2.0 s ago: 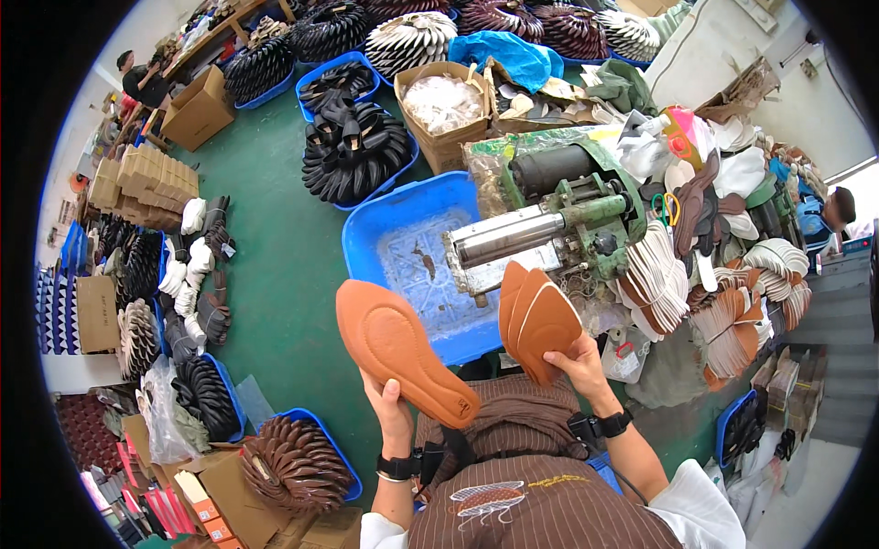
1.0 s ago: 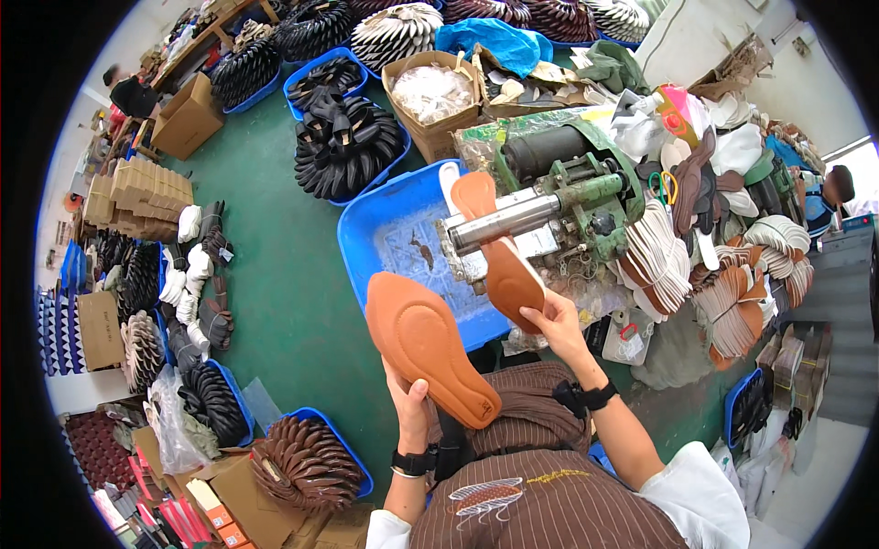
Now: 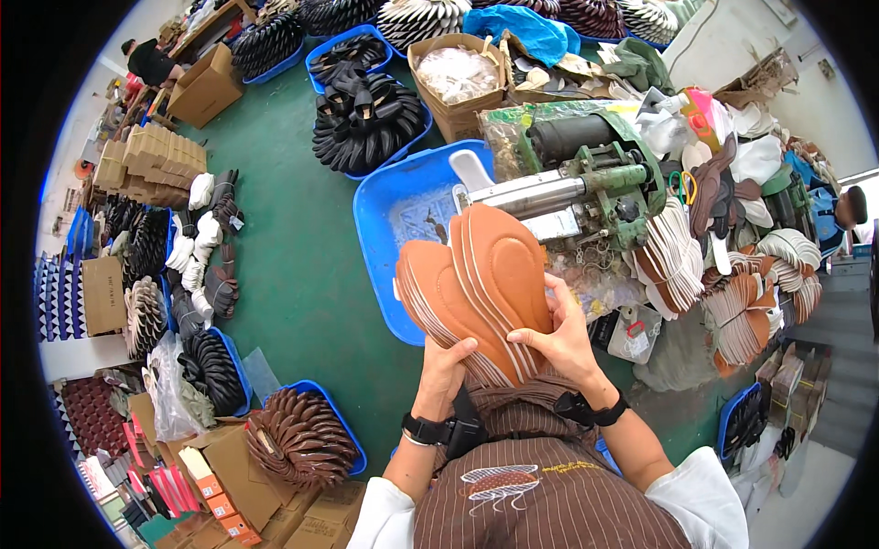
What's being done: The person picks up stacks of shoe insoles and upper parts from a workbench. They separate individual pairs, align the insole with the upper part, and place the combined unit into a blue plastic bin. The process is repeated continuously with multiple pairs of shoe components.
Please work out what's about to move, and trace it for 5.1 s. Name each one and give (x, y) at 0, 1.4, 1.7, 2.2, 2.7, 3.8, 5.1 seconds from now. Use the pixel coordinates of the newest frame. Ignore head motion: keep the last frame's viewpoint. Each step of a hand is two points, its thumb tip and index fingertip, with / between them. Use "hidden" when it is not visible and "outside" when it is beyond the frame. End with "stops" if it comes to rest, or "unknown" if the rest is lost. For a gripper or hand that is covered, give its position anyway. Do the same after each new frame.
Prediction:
stack of brown insoles: (453, 305) (450, 320) (442, 300) (431, 300) (424, 310) (448, 302) (449, 302)
brown insole: hidden (543, 265) (504, 174) hidden hidden hidden hidden
pair of brown insoles: hidden hidden hidden (487, 273) (543, 254) (522, 222) hidden
left hand: (475, 340)/(461, 302) (459, 350)/(456, 314) (483, 328)/(466, 305) (480, 323)/(466, 298) (439, 338)/(434, 307) (480, 336)/(465, 306) (470, 337)/(459, 307)
right hand: (509, 335)/(531, 278) (544, 270)/(537, 266) (485, 343)/(493, 291) (498, 328)/(525, 273) (543, 288)/(543, 266) (517, 277)/(513, 271) (541, 259)/(538, 258)

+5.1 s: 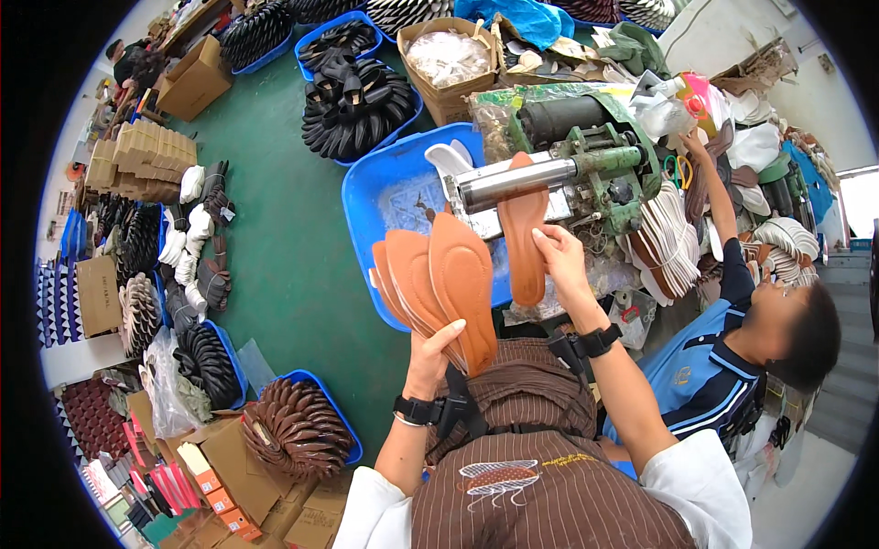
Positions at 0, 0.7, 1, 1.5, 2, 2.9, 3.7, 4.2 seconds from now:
stack of brown insoles: (437, 288) (429, 291) (438, 287) (422, 285) (419, 287) (451, 297) (521, 273) (497, 221)
brown insole: (523, 229) (482, 159) hidden hidden hidden hidden hidden hidden
brown insole: hidden (501, 275) (502, 204) hidden hidden hidden hidden hidden
brown insole: hidden hidden hidden (495, 277) (483, 157) hidden hidden hidden
brown insole: hidden hidden hidden hidden (489, 279) (491, 201) hidden hidden
left hand: (459, 324)/(447, 294) (462, 308)/(452, 288) (473, 305)/(461, 289) (450, 295)/(441, 280) (437, 294)/(437, 280) (446, 299)/(461, 281) (475, 242)/(448, 222) (436, 295)/(419, 282)
right hand: (532, 244)/(528, 242) (507, 287)/(506, 279) (494, 275)/(489, 270) (500, 305)/(497, 290) (507, 285)/(507, 283) (493, 251)/(483, 255) (528, 270)/(526, 257) (516, 235)/(515, 238)

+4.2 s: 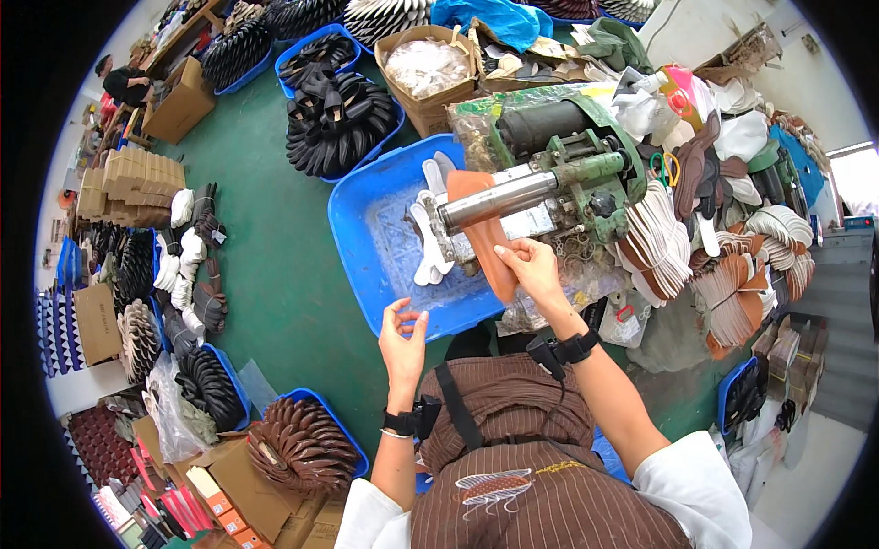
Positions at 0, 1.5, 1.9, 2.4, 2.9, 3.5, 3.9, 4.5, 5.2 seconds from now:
bundle of white-backed insoles: (654, 246) (664, 238) (682, 254) (714, 268) (667, 243) (657, 239) stops
thick stack of brown insoles: hidden (689, 250) (709, 255) (760, 270) (766, 265) (679, 239) (590, 277) (416, 308) (419, 324)
small bunch of brown insoles: hidden hidden hidden hidden hidden hidden hidden (540, 261) (516, 262)
left hand: (425, 314)/(409, 302) (668, 270)/(656, 256) (688, 291)/(674, 251) (721, 291)/(705, 257) (675, 258)/(654, 241) (703, 287)/(636, 235) (621, 332)/(533, 283) (416, 335)/(401, 308) (396, 348)/(413, 311)
right hand: (502, 250)/(502, 251) (696, 263)/(698, 236) (707, 281)/(708, 251) (745, 278)/(753, 270) (783, 270)/(769, 265) (704, 275)/(689, 241) (624, 346)/(613, 283) (544, 306)/(543, 280) (516, 269)/(507, 270)

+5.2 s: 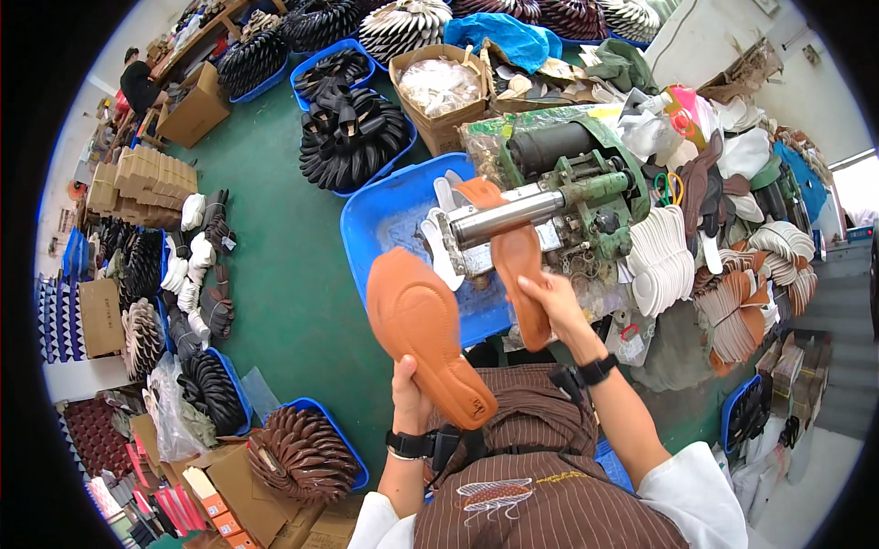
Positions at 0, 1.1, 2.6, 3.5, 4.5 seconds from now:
thick stack of brown insoles: (426, 335) (419, 334) (429, 327) (444, 314) (453, 324)
small bunch of brown insoles: (521, 279) (532, 300) hidden hidden hidden
brown insole: hidden hidden hidden (494, 296) (511, 247)
left hand: (403, 357)/(420, 323) (400, 342)/(418, 306) (428, 344)/(441, 315) (484, 329)/(469, 309) (469, 341)/(454, 316)
right hand: (520, 285)/(512, 287) (532, 321)/(535, 294) (527, 295)/(527, 271) (503, 327)/(498, 294) (515, 282)/(509, 279)

